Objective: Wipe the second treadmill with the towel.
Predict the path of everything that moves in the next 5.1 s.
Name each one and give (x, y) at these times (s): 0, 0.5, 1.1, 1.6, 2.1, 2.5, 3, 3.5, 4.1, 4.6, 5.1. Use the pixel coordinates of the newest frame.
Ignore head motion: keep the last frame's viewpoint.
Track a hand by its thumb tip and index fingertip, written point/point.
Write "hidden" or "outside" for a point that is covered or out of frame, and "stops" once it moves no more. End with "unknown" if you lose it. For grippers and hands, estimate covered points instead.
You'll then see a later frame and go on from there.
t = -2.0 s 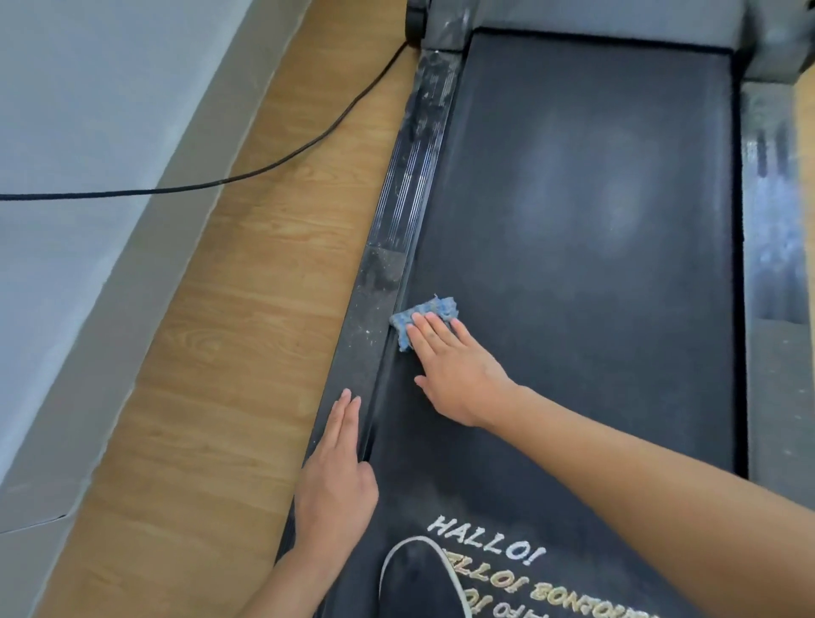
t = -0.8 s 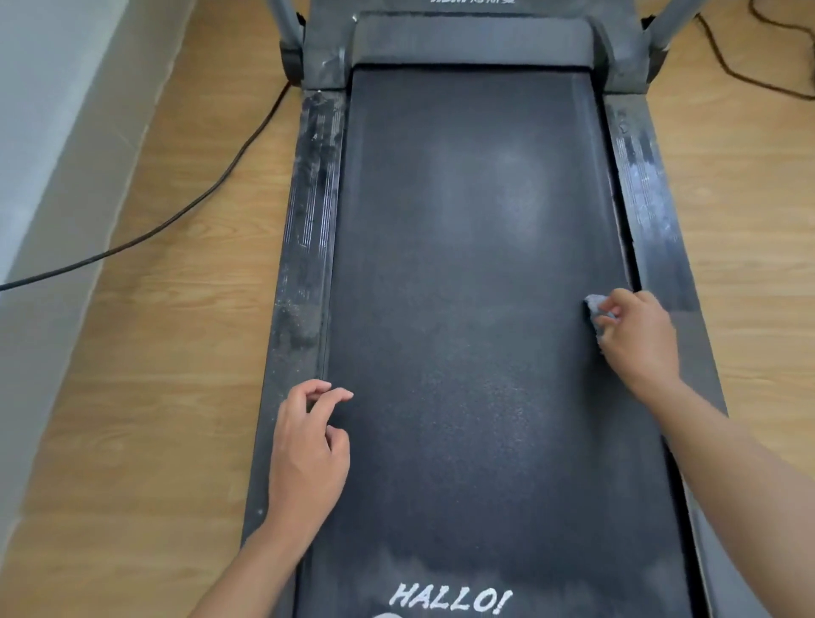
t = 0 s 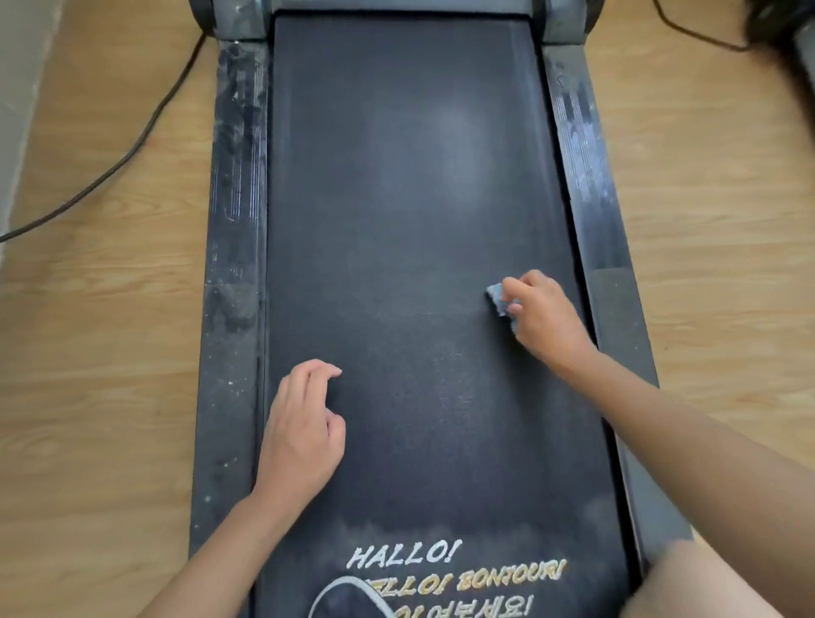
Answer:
small blue-grey striped towel: (500, 302) (353, 333) (495, 333) (392, 353) (418, 356) (537, 361) (282, 396) (560, 384) (272, 443) (574, 413) (257, 464)
left hand: (322, 419)/(336, 378) (277, 400)/(290, 359) (292, 436)/(313, 407) (284, 442)/(301, 408) (209, 444)/(220, 406) (255, 401)/(269, 364) (195, 476)/(197, 433) (302, 426)/(317, 393) (203, 486)/(219, 447) (333, 441)/(353, 408) (214, 486)/(228, 439)
right hand: (522, 307)/(515, 306) (377, 345)/(363, 341) (519, 339)/(511, 339) (414, 358)/(404, 363) (447, 363)/(433, 361) (555, 373)/(545, 371) (318, 398)/(298, 395) (590, 403)/(573, 394) (309, 441)/(289, 440) (596, 441)/(579, 422) (273, 467)/(264, 468)

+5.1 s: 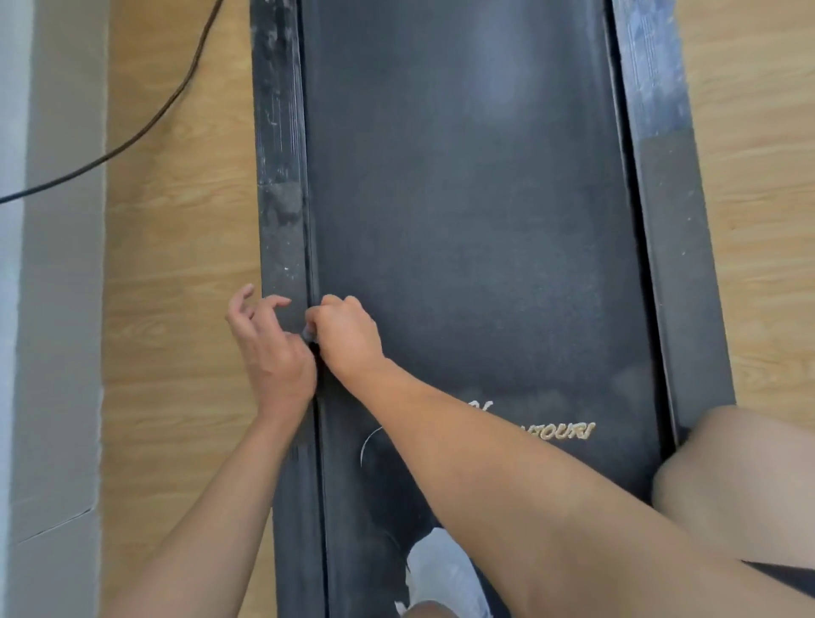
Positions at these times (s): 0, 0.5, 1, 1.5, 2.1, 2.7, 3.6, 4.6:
small blue-grey striped towel: (312, 331) (611, 314) (614, 318) (622, 327) (614, 321) (611, 314) (620, 343) (578, 484)
left hand: (278, 341)/(286, 305) (366, 313)/(374, 290) (457, 345)/(480, 314) (628, 539)/(608, 431) (443, 537)/(423, 478) (397, 493)/(419, 401) (392, 489)/(417, 401) (396, 474)/(408, 404)
right hand: (325, 334)/(318, 336) (625, 325)/(622, 315) (631, 312)/(620, 310) (635, 310)/(627, 315) (631, 308)/(619, 307) (620, 305)/(618, 299) (640, 341)/(630, 341) (619, 491)/(596, 500)

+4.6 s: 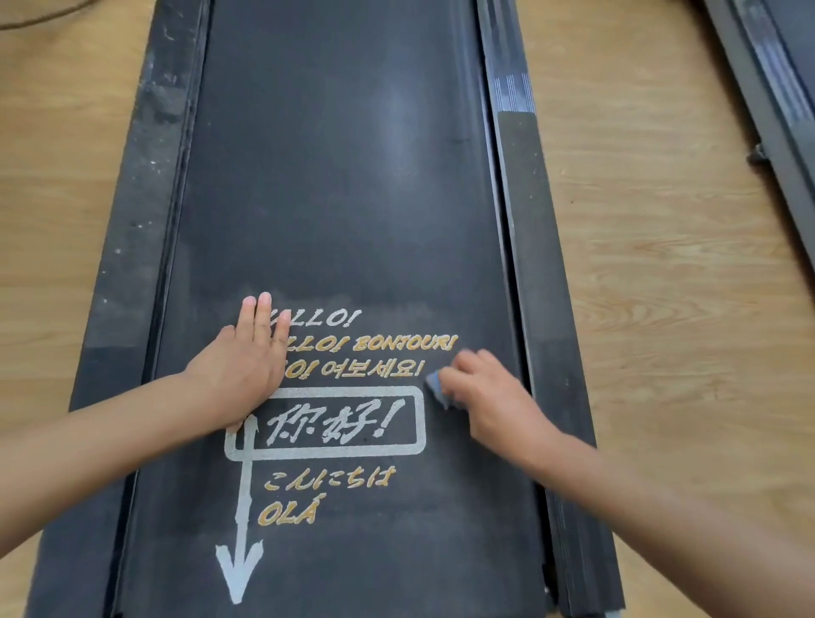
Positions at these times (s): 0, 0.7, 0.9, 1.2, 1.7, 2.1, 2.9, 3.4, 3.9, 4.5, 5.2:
small blue-grey striped towel: (438, 387) (408, 424) (415, 386) (410, 276) (404, 311) (385, 418) (355, 434) (331, 452) (305, 254) (284, 273) (210, 168)
left hand: (247, 396)/(269, 304) (243, 380)/(270, 300) (243, 381)/(273, 304) (244, 378)/(271, 302) (246, 362)/(274, 303) (281, 355)/(281, 306) (244, 379)/(275, 302) (228, 396)/(269, 304) (236, 424)/(226, 296) (238, 426)/(208, 303) unknown
right hand: (476, 394)/(453, 398) (452, 428)/(419, 437) (447, 401)/(427, 398) (437, 282)/(421, 277) (427, 316)/(412, 316) (421, 414)/(395, 427) (392, 440)/(360, 440) (371, 460)/(333, 462) (327, 255)/(314, 256) (307, 275)/(293, 271) outside/(172, 20)

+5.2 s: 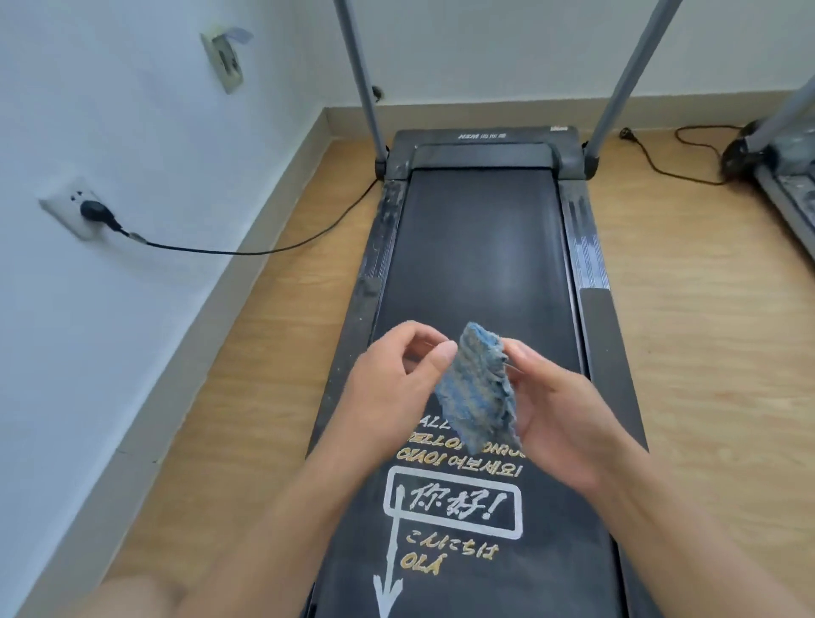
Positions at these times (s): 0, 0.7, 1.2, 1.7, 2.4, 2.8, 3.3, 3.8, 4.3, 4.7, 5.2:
small blue-grey striped towel: (479, 389) (480, 375) (494, 385) (492, 378) (516, 368) (516, 378) (517, 391) (468, 392) (481, 386) (544, 371) (511, 368)
left hand: (461, 350)/(458, 345) (486, 355)/(487, 363) (465, 381)/(473, 379) (440, 334)/(449, 336) (526, 404)/(506, 369) (512, 402)/(496, 377) (490, 349)/(489, 368) (477, 324)/(479, 341) (470, 327)/(462, 338) (462, 357)/(526, 429) (460, 334)/(460, 340)
right hand: (502, 351)/(466, 350) (506, 356)/(497, 361) (525, 368)/(522, 367) (535, 357)/(516, 351) (543, 354)/(524, 324) (541, 377)/(523, 328) (525, 377)/(527, 335) (483, 442)/(479, 415) (512, 361)/(526, 378) (572, 330)/(572, 336) (556, 363)/(570, 355)

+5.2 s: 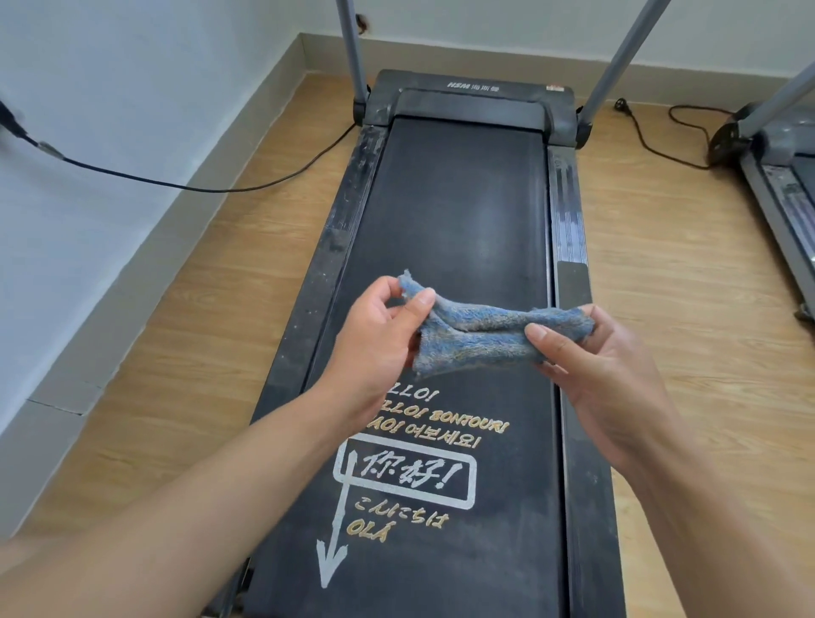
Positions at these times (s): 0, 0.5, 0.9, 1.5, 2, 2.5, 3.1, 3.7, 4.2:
small blue-grey striped towel: (481, 334) (476, 338) (488, 347) (487, 335) (481, 349) (486, 342) (464, 366) (478, 367) (460, 415)
left hand: (427, 292)/(426, 299) (438, 291)/(417, 249) (436, 318)/(449, 306) (452, 327)/(446, 280) (427, 329)/(432, 319) (446, 305)/(434, 319) (464, 319)/(457, 338) (449, 349)/(455, 346) (375, 403)/(384, 380)
right hand: (533, 330)/(550, 323) (527, 332)/(521, 299) (546, 317)/(535, 302) (539, 325)/(537, 294) (519, 343)/(533, 333) (539, 325)/(550, 333) (477, 328)/(470, 325) (480, 358)/(475, 356) (462, 407)/(470, 405)

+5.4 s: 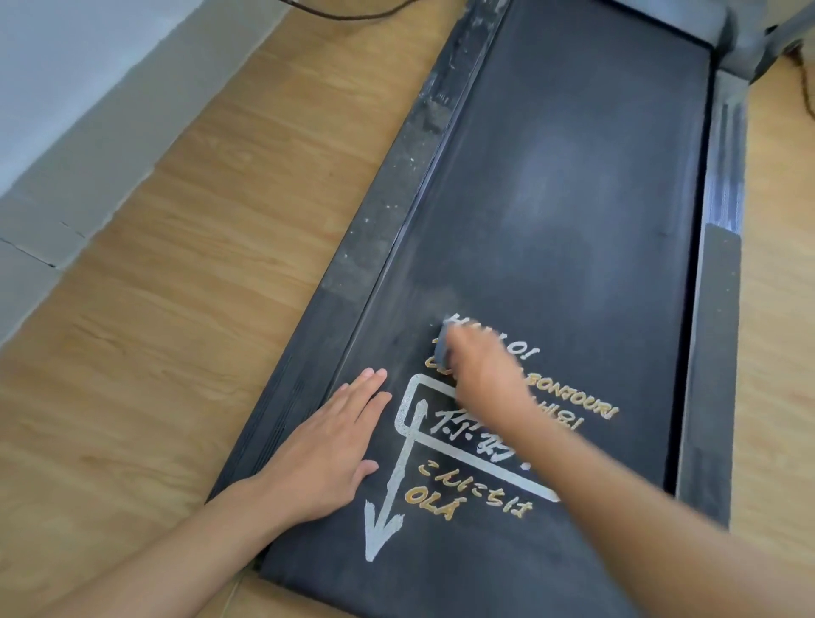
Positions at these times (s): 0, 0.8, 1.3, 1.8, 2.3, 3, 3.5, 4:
small blue-grey striped towel: (444, 345) (388, 452) (421, 277) (396, 313) (353, 439) (346, 383) (403, 232) (357, 328)
left hand: (384, 455)/(388, 382) (375, 450)/(380, 366) (350, 454)/(356, 387) (351, 450)/(340, 375) (348, 453)/(336, 368) (344, 456)/(338, 381) (298, 451)/(328, 367) (308, 416)/(293, 345)
right hand: (472, 362)/(450, 347) (411, 479)/(387, 449) (437, 289)/(433, 280) (415, 321)/(410, 317) (372, 461)/(360, 451) (370, 406)/(351, 390) (419, 245)/(417, 242) (380, 336)/(374, 334)

